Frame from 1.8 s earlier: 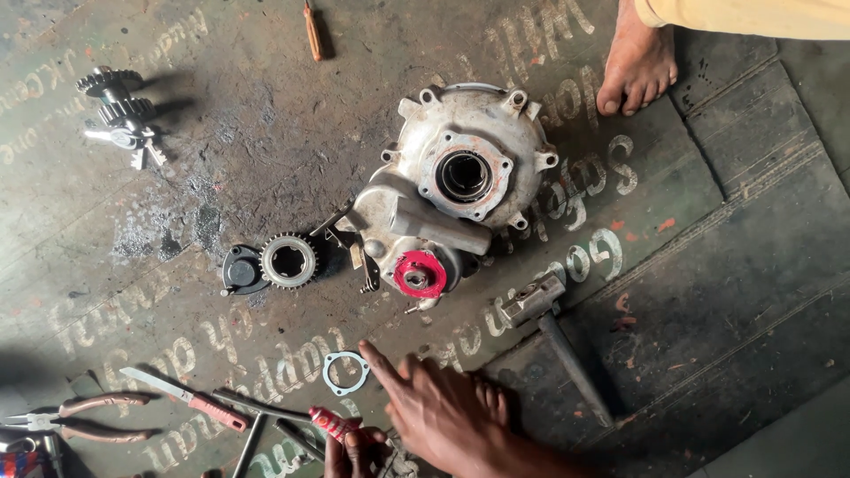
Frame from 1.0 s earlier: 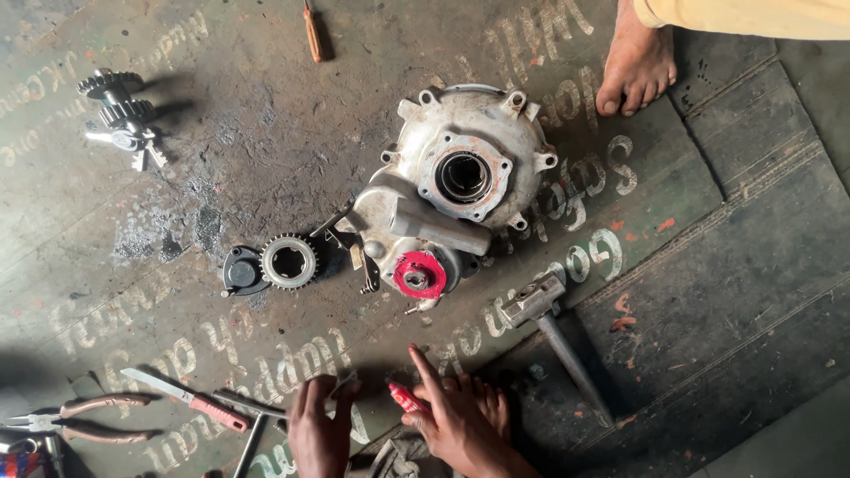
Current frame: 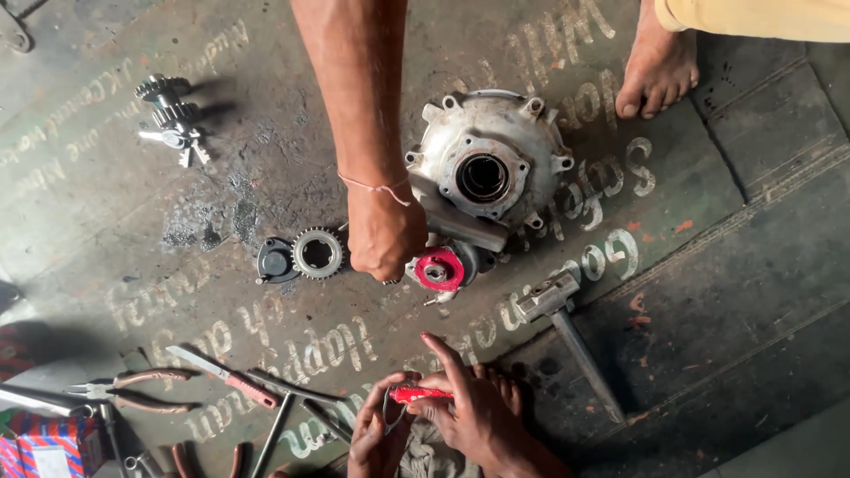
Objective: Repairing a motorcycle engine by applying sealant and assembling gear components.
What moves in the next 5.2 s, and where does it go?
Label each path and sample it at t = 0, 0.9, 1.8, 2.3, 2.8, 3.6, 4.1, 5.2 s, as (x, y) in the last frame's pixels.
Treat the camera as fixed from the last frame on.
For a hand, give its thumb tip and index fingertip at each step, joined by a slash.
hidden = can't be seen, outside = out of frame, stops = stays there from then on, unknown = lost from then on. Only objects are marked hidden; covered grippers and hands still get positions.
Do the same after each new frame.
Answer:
thin metal ring gasket: (394, 406) (394, 401) (373, 398) (384, 397) (389, 402) (384, 394) (380, 395) (401, 397)
red sealant tube: (421, 394) (407, 431) (360, 382) (371, 367) (403, 385) (407, 406) (399, 422) (441, 366)
left hand: (373, 419)/(400, 376) (378, 424)/(399, 368) (364, 418)/(377, 370) (376, 422)/(392, 373) (367, 418)/(392, 370) (362, 412)/(378, 366) (352, 416)/(378, 364) (382, 421)/(396, 369)
right hand: (414, 409)/(430, 331) (412, 440)/(406, 359) (413, 403)/(410, 354) (409, 394)/(403, 346) (414, 400)/(424, 333) (416, 417)/(407, 359) (402, 430)/(394, 367) (433, 376)/(445, 331)

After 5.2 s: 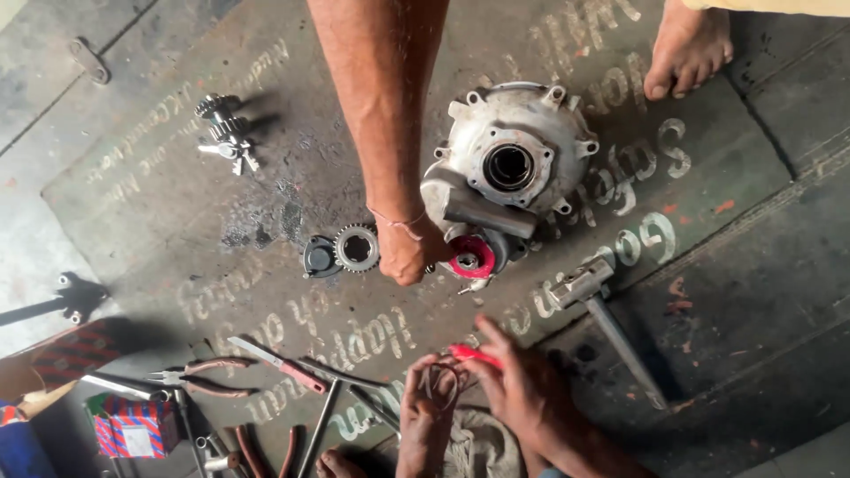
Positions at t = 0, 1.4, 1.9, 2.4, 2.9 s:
thin metal ring gasket: (440, 386) (461, 308) (466, 292) (469, 299) (450, 351)
red sealant tube: (477, 356) hidden (521, 319) stops
left hand: (423, 409)/(434, 360) (417, 321)/(430, 318) (430, 291)/(434, 288) (435, 297)/(440, 300) (425, 351)/(431, 357)
right hand: (471, 367)/(480, 322) (489, 305)/(513, 258) (494, 290)/(519, 243) (498, 296)/(519, 251) (482, 339)/(488, 308)

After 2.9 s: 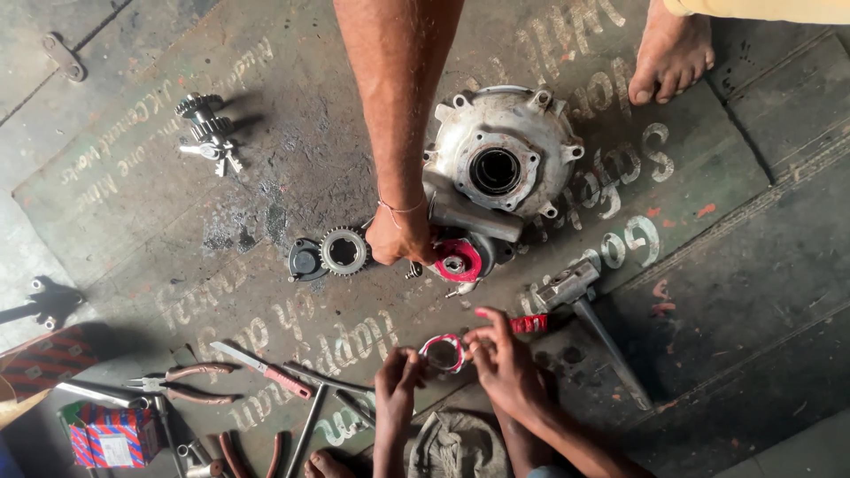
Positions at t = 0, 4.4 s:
right hand: (475, 342)/(481, 310) (592, 337)/(618, 312)

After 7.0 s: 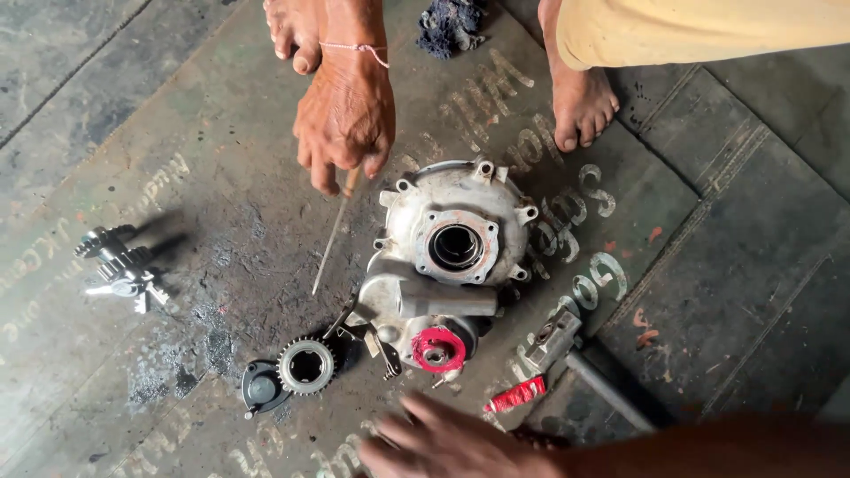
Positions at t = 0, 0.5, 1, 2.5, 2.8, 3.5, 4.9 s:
pink-handled knife: hidden hidden (444, 397) (518, 406) (573, 381) (484, 346) (461, 296)
right hand: outside/(377, 447) (494, 440)/(504, 444) (446, 428)/(448, 387) (477, 410)/(468, 371) (482, 391)/(471, 334) (455, 363)/(471, 345) (453, 348)/(472, 337)

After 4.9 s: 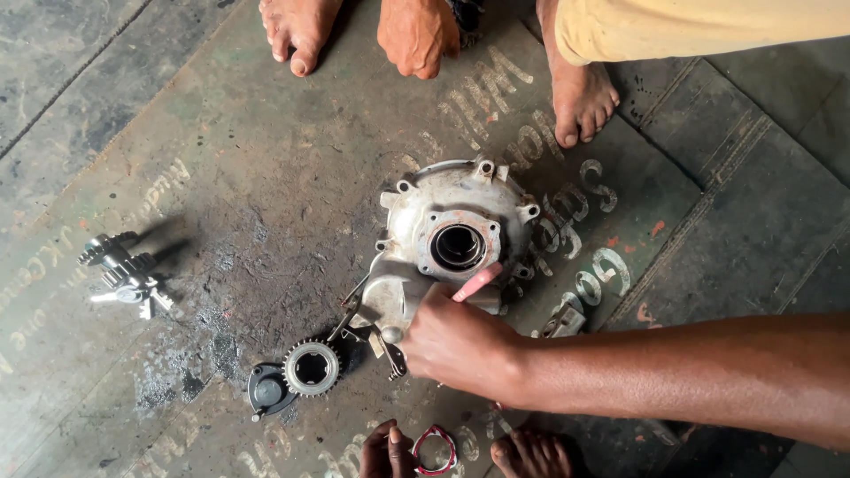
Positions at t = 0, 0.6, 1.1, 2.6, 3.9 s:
pink-handled knife: (462, 295) (348, 303) (375, 305) (474, 269) (563, 357)
left hand: (394, 432)/(390, 426) (392, 440)/(389, 436) (393, 431)/(388, 426) (476, 462)/(489, 452) (387, 453)/(383, 449)
right hand: (455, 347)/(474, 336) (395, 320)/(409, 336) (429, 332)/(432, 321) (465, 336)/(471, 333) (520, 398)/(506, 361)

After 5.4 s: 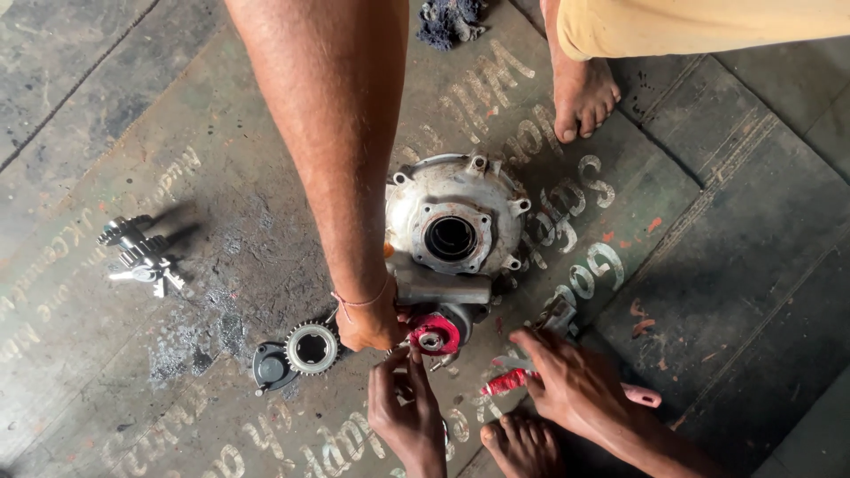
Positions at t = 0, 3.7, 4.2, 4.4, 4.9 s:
pink-handled knife: (604, 388) (379, 453) stops
metal hammer: (559, 315) (559, 315) (562, 349) (561, 349) (536, 436)
right hand: (526, 377)/(520, 331) (544, 353)/(568, 326) (551, 358)/(576, 325) (552, 358)/(571, 329) (540, 429)/(539, 396)

